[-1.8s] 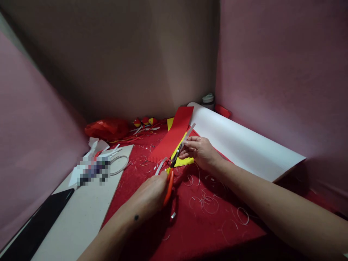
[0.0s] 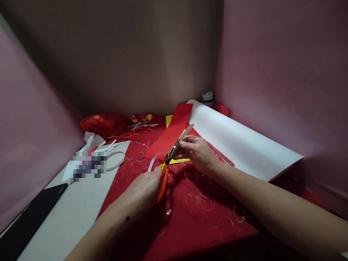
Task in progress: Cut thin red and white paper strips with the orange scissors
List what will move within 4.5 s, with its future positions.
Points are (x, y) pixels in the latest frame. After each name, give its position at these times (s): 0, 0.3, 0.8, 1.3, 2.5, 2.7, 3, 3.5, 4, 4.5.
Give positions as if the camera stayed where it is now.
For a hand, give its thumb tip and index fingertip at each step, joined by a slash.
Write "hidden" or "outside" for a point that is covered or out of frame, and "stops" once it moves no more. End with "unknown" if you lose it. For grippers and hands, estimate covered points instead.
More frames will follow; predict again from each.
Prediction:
orange and yellow scissors: (167, 161) (167, 161) (168, 161) hidden (154, 146) (147, 143) (154, 140) (151, 144) (164, 158) (165, 159)
thin red and white paper strip: (174, 147) (174, 148) (172, 151) (171, 152) (172, 151) (171, 152) (168, 156) (166, 156) (164, 153) (162, 155)

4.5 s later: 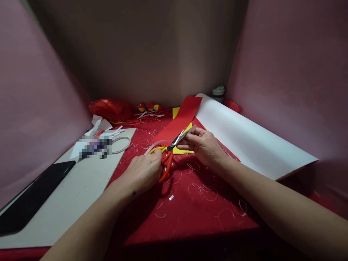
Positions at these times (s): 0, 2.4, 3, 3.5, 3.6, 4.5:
orange and yellow scissors: (170, 148) (161, 136) (162, 133) (169, 140) (171, 143) (172, 147)
thin red and white paper strip: (169, 142) (167, 142) (157, 150) (155, 143) (147, 145) (141, 149)
left hand: (164, 163)/(160, 159) (164, 159)/(163, 155) (173, 150)/(171, 145) unknown
right hand: (185, 135)/(189, 135) (186, 135)/(186, 138) (182, 137)/(183, 141) (186, 133)/(186, 135) (187, 131)/(187, 133) (184, 136)/(185, 136)

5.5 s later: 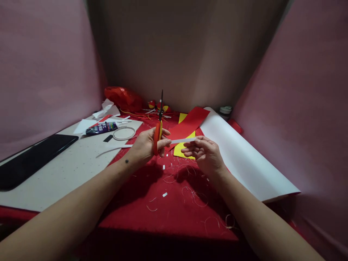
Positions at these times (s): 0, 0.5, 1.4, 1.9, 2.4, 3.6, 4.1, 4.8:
orange and yellow scissors: (160, 120) (167, 125) (174, 142) (173, 146) (173, 147) (138, 127) (134, 122) (125, 113)
thin red and white paper strip: (169, 143) (167, 148) (146, 138) (145, 140) (145, 142) (164, 137) (162, 134) (158, 131)
left hand: (173, 141)/(170, 136) (175, 146)/(173, 140) (162, 152)/(160, 150) (162, 155)/(160, 154) (165, 155)/(162, 153) (163, 135)/(157, 133) (159, 131)/(152, 128) (153, 126)/(149, 123)
right hand: (196, 141)/(195, 141) (194, 137)/(185, 148) (192, 140)/(191, 141) (190, 144)/(189, 144) (188, 146)/(187, 145) (187, 145)/(187, 148) (187, 147)/(188, 148) (184, 149)/(184, 152)

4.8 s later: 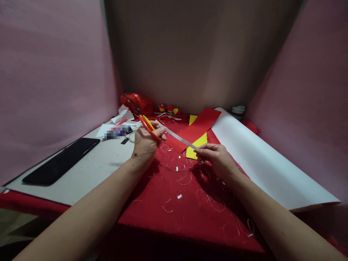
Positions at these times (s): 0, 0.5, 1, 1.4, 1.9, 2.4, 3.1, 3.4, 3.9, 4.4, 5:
orange and yellow scissors: (141, 117) (143, 106) (176, 77) (204, 71) (187, 118) (180, 132) (184, 139) (184, 139) (187, 150) stops
thin red and white paper strip: (171, 133) (170, 127) (191, 112) (208, 109) (204, 130) (201, 133) (206, 136) (205, 137) (212, 134) (215, 135) (216, 135)
left hand: (166, 128)/(162, 125) (167, 122)/(160, 117) (194, 102)/(187, 95) (211, 99)/(209, 92) (186, 140)/(188, 139) (197, 150)/(193, 148) (195, 159)/(194, 155) (199, 158)/(195, 157) (184, 166)/(179, 163) (181, 167)/(176, 163) (182, 165)/(174, 163)
right hand: (197, 151)/(197, 153) (194, 154)/(194, 158) (197, 152)/(196, 153) (198, 150)/(198, 150) (199, 149)/(198, 147) (195, 149)/(192, 151) (202, 143)/(204, 144) (196, 151)/(197, 147) (203, 145)/(205, 140) (205, 143)/(210, 138) (206, 143)/(211, 139)

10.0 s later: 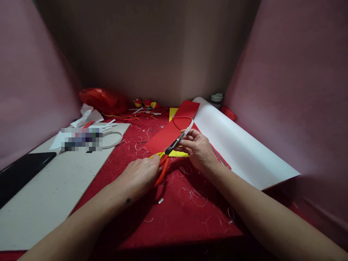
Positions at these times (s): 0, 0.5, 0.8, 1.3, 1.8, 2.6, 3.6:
right hand: (180, 142)/(184, 134) (185, 136)/(189, 130) (182, 138)/(186, 130) (182, 139)/(187, 129) (182, 142)/(185, 130) (183, 139)/(187, 128) (187, 134)/(190, 127)

